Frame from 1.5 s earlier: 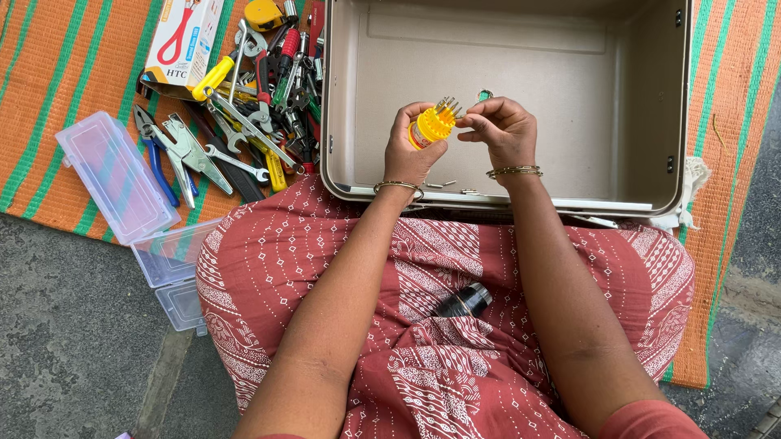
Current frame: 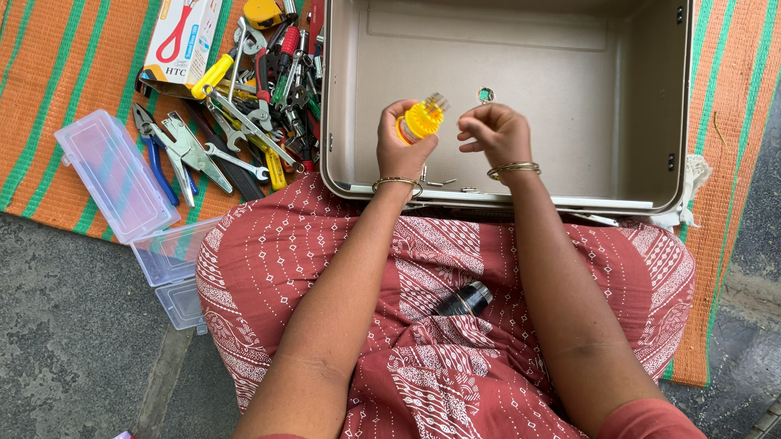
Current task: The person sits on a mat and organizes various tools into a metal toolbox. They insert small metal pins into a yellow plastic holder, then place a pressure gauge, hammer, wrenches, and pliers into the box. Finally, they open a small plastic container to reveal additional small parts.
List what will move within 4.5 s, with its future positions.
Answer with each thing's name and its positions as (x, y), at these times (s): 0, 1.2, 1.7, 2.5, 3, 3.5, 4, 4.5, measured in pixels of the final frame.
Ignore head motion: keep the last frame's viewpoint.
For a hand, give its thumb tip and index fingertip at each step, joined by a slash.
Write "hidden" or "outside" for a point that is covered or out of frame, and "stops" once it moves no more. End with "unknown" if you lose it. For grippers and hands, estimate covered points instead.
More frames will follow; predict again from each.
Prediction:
right hand: (462, 119)/(464, 118) (440, 147)/(442, 141) (452, 114)/(454, 111) (444, 126)/(452, 126) (435, 158)/(435, 146) (444, 182)/(441, 183) (436, 182)/(440, 176) (438, 143)/(449, 135)

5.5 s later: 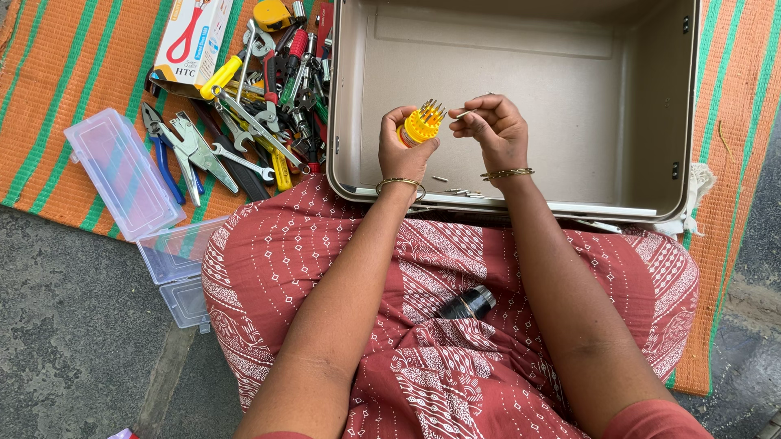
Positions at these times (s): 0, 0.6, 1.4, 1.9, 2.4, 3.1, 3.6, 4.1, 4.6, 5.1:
small metal bit: (463, 115) (447, 122) (445, 127) (443, 130) (441, 132) hidden hidden hidden hidden hidden
right hand: (470, 112)/(470, 106) (453, 125)/(453, 118) (452, 128)/(451, 122) (448, 132)/(453, 124) (447, 136)/(447, 126) (448, 193)/(441, 181) (461, 185)/(456, 187) (471, 195)/(484, 169) (472, 170)/(473, 162) (489, 143)/(484, 139)

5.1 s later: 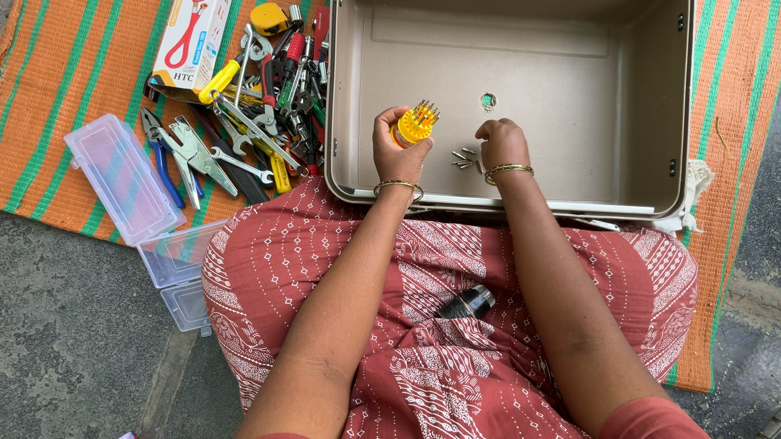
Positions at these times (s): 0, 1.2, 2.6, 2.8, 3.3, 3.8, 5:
small metal bit: hidden (451, 121) (439, 113) (441, 117) (439, 129) (438, 135) hidden
right hand: (487, 143)/(481, 139) (459, 150)/(462, 131) (455, 129)/(456, 122) (454, 124)/(452, 117) (445, 133)/(446, 124) (445, 138)/(448, 130) (462, 166)/(460, 164)

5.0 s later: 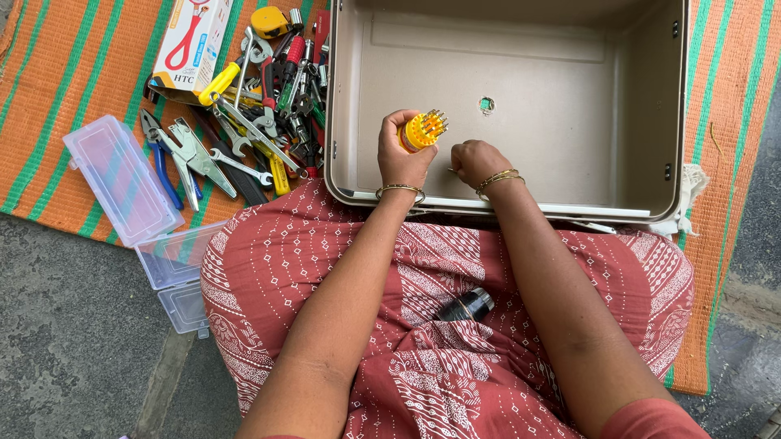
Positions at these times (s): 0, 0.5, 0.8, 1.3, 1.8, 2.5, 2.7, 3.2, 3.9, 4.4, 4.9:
small metal bit: hidden hidden hidden hidden hidden (484, 178) (484, 178) (472, 160) (452, 132) (446, 140) hidden
right hand: (460, 168)/(458, 166) (461, 181)/(463, 173) (455, 160)/(451, 151) (448, 134)/(454, 124) (445, 139)/(447, 130) (472, 113)/(481, 101) (486, 145)/(488, 140) (486, 182)/(486, 175) (458, 132)/(471, 122) (450, 136)/(468, 121) (477, 154)/(478, 151)

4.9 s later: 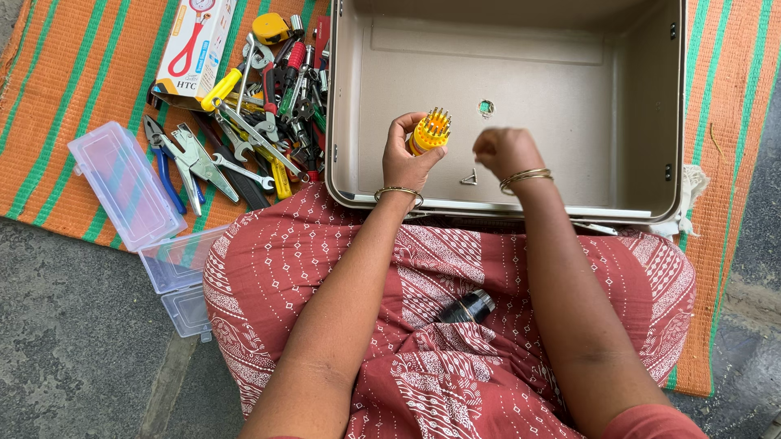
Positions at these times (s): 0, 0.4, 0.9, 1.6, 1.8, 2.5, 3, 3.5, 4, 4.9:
small metal bit: (473, 176) hidden hidden (447, 134) (448, 138) (451, 136) hidden hidden hidden hidden
small metal bit: (467, 183) (467, 183) (467, 183) (467, 183) (467, 183) (467, 183) (463, 156) (458, 131) (453, 134) (448, 139)
right hand: (474, 157)/(475, 155) (477, 180)/(474, 172) (468, 164)/(465, 157) (453, 136)/(455, 128) (451, 135)/(462, 124) (457, 138)/(458, 129) (473, 192)/(483, 180) (466, 137)/(469, 132) (466, 132)/(465, 127) (454, 135)/(457, 129)

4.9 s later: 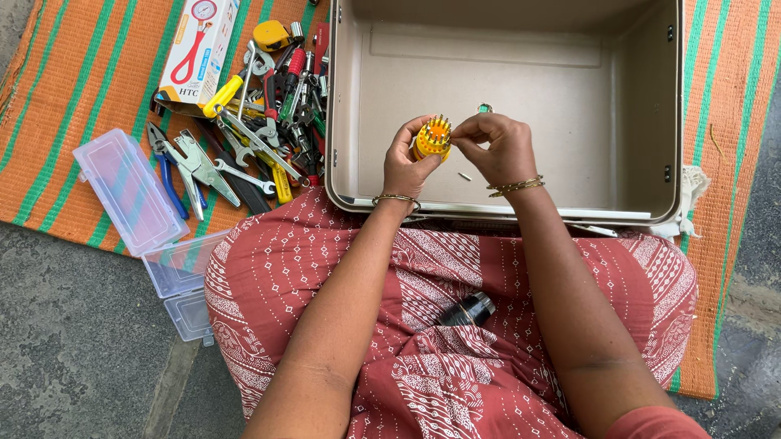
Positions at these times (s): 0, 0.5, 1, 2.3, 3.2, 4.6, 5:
small metal bit: (448, 141) (440, 125) hidden (440, 147) hidden hidden hidden
small metal bit: (465, 176) (465, 176) (465, 176) (465, 176) (467, 169) (452, 143) (444, 161)
left hand: (442, 152)/(433, 118) (428, 147)/(413, 116) (431, 145)/(415, 117) (420, 156)/(432, 124) (418, 157)/(433, 122) (441, 163)/(444, 135) (438, 160)/(438, 129)
right hand: (453, 137)/(457, 132) (457, 156)/(452, 135) (449, 149)/(449, 149) (445, 145)/(457, 138) (465, 172)/(464, 165) (458, 146)/(461, 140) (452, 162)/(452, 155)

